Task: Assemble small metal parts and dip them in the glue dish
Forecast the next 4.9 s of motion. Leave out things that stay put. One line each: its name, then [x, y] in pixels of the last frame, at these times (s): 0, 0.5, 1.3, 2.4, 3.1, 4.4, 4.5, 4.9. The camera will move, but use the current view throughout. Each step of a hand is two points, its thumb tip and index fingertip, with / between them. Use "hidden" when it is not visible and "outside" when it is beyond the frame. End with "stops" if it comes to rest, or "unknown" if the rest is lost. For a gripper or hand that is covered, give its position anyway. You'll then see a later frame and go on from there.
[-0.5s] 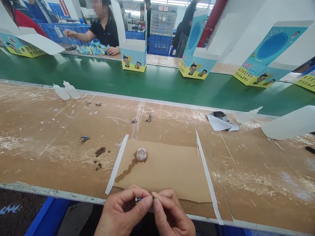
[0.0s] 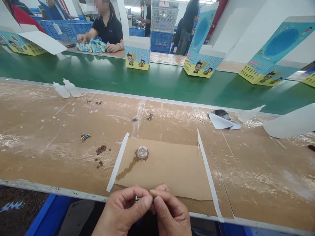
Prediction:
small blue and gold metal part: [139, 198] [140, 201] [139, 201] [139, 203] [141, 204] hidden hidden [135, 150]
small round brown part: [153, 197] [155, 199] [154, 200] [155, 204] [158, 205] [164, 191] [166, 183] [160, 170]
left hand: [154, 194]/[151, 206] [153, 195]/[152, 207] [154, 197]/[151, 209] [156, 202]/[153, 209] [158, 203]/[155, 210] unknown
right hand: [157, 201]/[152, 194] [158, 202]/[155, 197] [160, 200]/[151, 198] [159, 204]/[155, 202] [162, 206]/[157, 205] [168, 189]/[161, 189] [169, 182]/[163, 182] [163, 168]/[160, 168]

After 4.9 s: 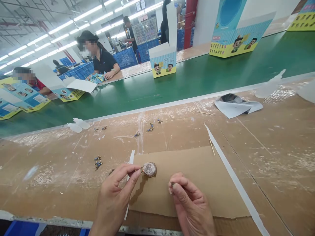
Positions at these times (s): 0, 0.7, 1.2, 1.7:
small blue and gold metal part: [142, 169] [148, 166] stops
left hand: [141, 171]/[143, 172] [145, 165]/[148, 165] [144, 165]/[146, 165] [145, 167]/[148, 167]

